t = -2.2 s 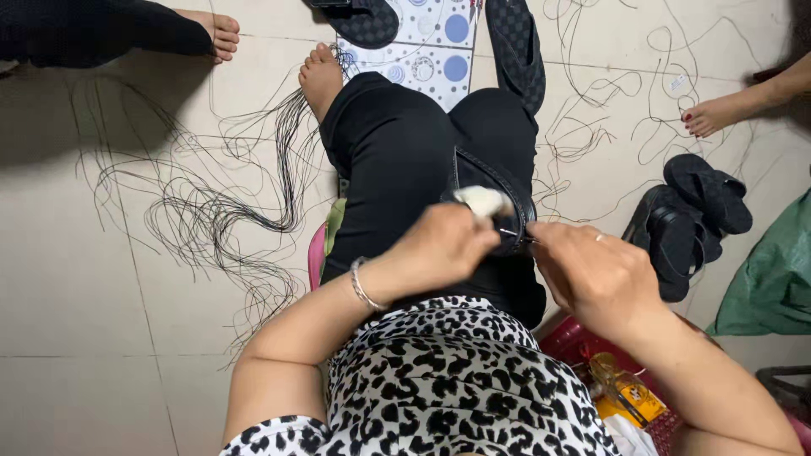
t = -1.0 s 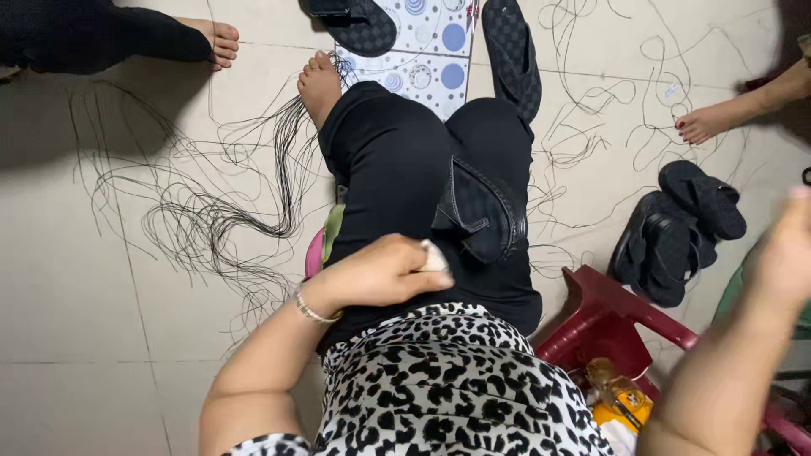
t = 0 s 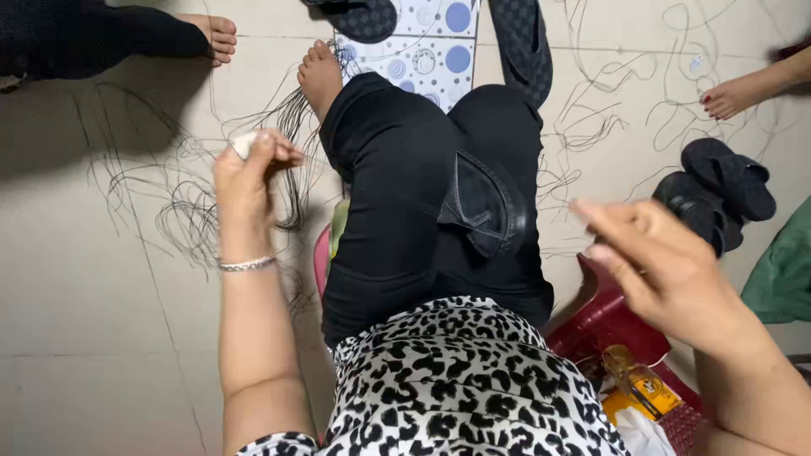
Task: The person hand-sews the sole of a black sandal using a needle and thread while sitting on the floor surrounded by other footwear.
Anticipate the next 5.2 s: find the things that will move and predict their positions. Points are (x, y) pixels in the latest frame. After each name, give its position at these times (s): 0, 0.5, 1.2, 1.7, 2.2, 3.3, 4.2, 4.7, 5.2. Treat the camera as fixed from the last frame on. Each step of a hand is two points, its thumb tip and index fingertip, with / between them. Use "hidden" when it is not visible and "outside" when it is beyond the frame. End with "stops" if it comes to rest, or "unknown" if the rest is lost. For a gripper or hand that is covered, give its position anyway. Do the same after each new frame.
black checkered sandal: (487, 205) (510, 214) (488, 201) (499, 199) (483, 203) (474, 195) (474, 195) (493, 190) (472, 147)
sewing awl needle: (544, 250) (540, 239) (533, 237) (603, 243) hidden hidden (524, 209) (523, 218) (522, 226)
black sewing thread: (399, 203) hidden hidden (549, 234) (535, 238) hidden hidden hidden (466, 227)
left hand: (278, 141)/(282, 171) (520, 264)/(509, 195) (496, 271)/(501, 267) (485, 211)/(499, 171) (446, 180)/(458, 163) (277, 144)/(329, 132) (296, 162)/(303, 172) (480, 257)/(477, 208) (446, 242)/(424, 239)
right hand: (592, 251)/(585, 206) (595, 270)/(544, 233) (541, 246)/(544, 225) (610, 265)/(601, 230) (556, 243)/(548, 254) (530, 225)/(521, 220) (489, 215)/(498, 166) (516, 208)/(514, 162) (497, 209)/(499, 187)

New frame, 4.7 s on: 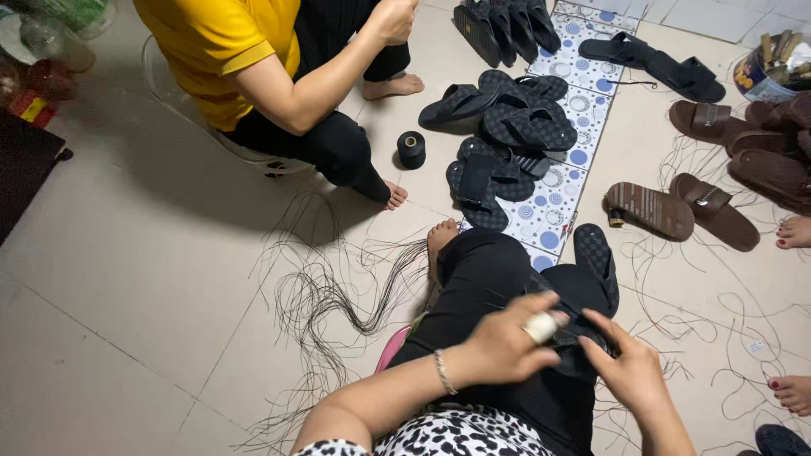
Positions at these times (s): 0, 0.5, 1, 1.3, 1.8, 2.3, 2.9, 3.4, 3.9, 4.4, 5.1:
black checkered sandal: (566, 324) (556, 294) (554, 295) (556, 293) (555, 294) (557, 288) (566, 299) stops
sewing awl needle: (588, 348) (585, 363) (662, 394) (584, 367) (597, 388) (576, 363) (579, 367) (595, 372) (613, 379) (632, 386) (603, 399)
black sewing thread: hidden (540, 343) (477, 313) hidden hidden hidden hidden hidden hidden (576, 367) (564, 376)
left hand: (551, 353)/(557, 314) (522, 348)/(503, 344) (425, 274)/(414, 266) (543, 354)/(549, 307) (563, 372)/(572, 325) (564, 372)/(568, 331) (555, 373)/(566, 355) (537, 331)/(544, 311) (525, 302)/(528, 298) (523, 307)/(528, 302) (525, 312)/(530, 306)
right hand: (582, 346)/(585, 315) (566, 344)/(571, 324) (658, 377)/(679, 341) (595, 393)/(586, 357) (605, 413)/(583, 372) (578, 372)/(578, 357) (601, 399)/(590, 370) (757, 376)/(742, 366) unknown

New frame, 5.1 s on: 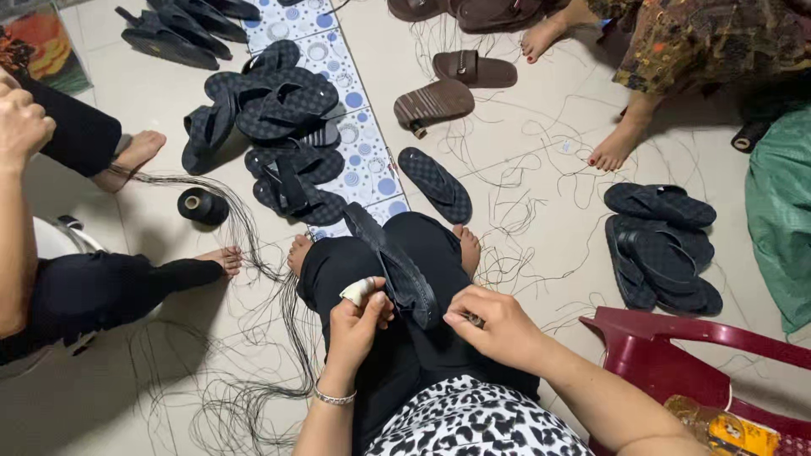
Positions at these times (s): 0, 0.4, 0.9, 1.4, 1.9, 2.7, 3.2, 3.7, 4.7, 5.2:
sewing awl needle: (473, 319) (467, 309) (470, 331) (634, 204) (475, 330) (463, 295) (444, 315) (450, 310) (428, 303) (431, 301)
black sewing thread: (441, 322) (450, 320) (461, 318) (471, 315) (367, 330) (352, 336) hidden hidden hidden hidden
left hand: (381, 295)/(383, 283) (411, 317)/(410, 306) (390, 326)/(386, 332) (385, 365)/(373, 380) (231, 318)/(255, 302) (270, 332)/(267, 341) (431, 333)/(408, 285) (445, 328)/(418, 286) (417, 322)/(420, 306) (400, 343)/(407, 325)
right hand: (448, 318)/(452, 322) (440, 312)/(446, 319) (441, 337)/(425, 334) (616, 197)/(609, 194) (445, 328)/(443, 343) (479, 306)/(448, 281) (478, 321)/(444, 309) (475, 318)/(454, 303) (448, 307)/(435, 296) (443, 307)/(432, 295)

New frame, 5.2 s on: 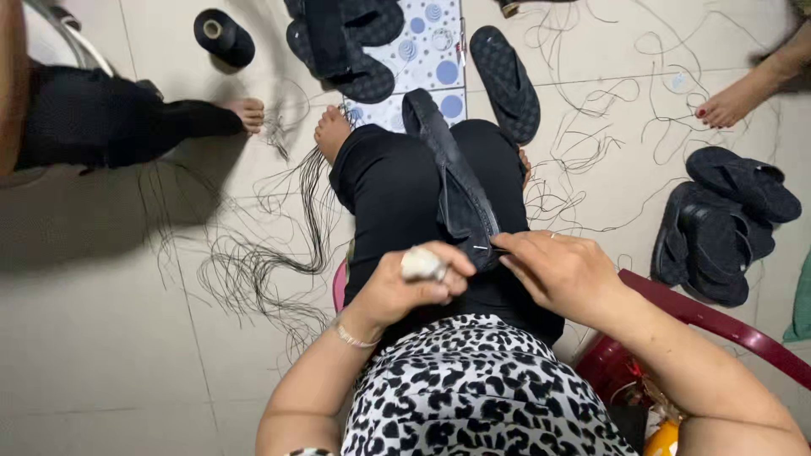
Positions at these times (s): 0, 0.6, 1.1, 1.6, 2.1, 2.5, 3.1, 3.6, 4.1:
black checkered sandal: (456, 184) (456, 178) (447, 185) (447, 185) (447, 185) (447, 185) (509, 161) (463, 192) (465, 186)
sewing awl needle: (494, 248) (585, 256) (538, 288) (776, 179) (709, 186) (658, 191) (588, 198) (548, 231) (507, 265)
black sewing thread: hidden (518, 246) (490, 276) (448, 262) (408, 249) (396, 259) (381, 273) (388, 260) hidden
left hand: (453, 292)/(464, 271) (446, 233)/(454, 200) (459, 257)/(454, 230) (436, 295)/(404, 305) (310, 192)/(352, 197) (474, 280)/(470, 249) (253, 279)/(268, 298) (307, 273)/(277, 263) (492, 291)/(478, 225)
right hand: (506, 259)/(498, 242) (556, 263)/(544, 244) (509, 296)/(498, 298) (742, 158)/(746, 148) (524, 257)/(513, 291) (491, 246)/(493, 241) (551, 206)/(551, 155) (502, 205)/(503, 162) (538, 284)/(509, 264)

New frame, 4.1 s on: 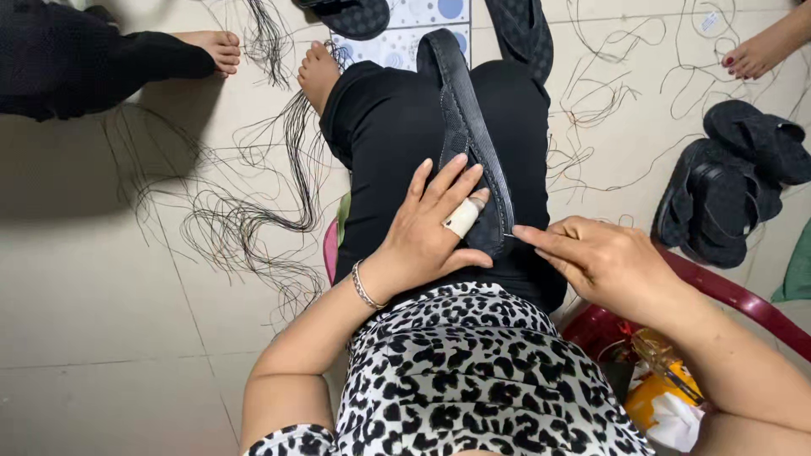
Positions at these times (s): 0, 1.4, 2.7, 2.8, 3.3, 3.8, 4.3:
sewing awl needle: (514, 234) (498, 238) hidden hidden (554, 286) (591, 221) (518, 236)
left hand: (497, 264)/(485, 189) (474, 246)/(480, 237) (423, 240)/(426, 235) (426, 269)/(408, 276) (277, 148)/(326, 151) (438, 243)/(447, 216) (461, 240)/(437, 186)
right hand: (546, 256)/(517, 233) (511, 241)/(515, 231) (647, 171)/(642, 166) (734, 147)/(734, 140) (549, 251)/(531, 278) (563, 243)/(554, 195) (556, 259)/(520, 229)

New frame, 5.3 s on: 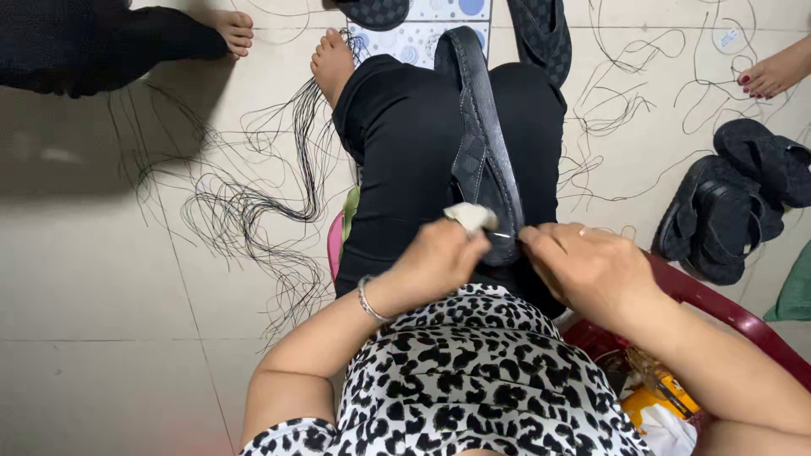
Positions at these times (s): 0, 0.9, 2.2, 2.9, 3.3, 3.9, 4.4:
sewing awl needle: (509, 236) hidden hidden (511, 239) (516, 234) (572, 254) (575, 278)
black sewing thread: hidden hidden (410, 209) (393, 219) (420, 215) (524, 247) (533, 250)
left hand: (499, 236)/(483, 238) (479, 241)/(470, 252) (299, 165)/(302, 187) (510, 269)/(498, 197) (495, 276)/(502, 270) (486, 233)/(498, 198) (456, 197)/(463, 180)
right hand: (539, 250)/(529, 237) (568, 219)/(567, 223) (574, 245)/(553, 201) (522, 252)/(532, 237) (528, 249)/(525, 221) (556, 258)/(548, 262) (573, 239)/(570, 254)

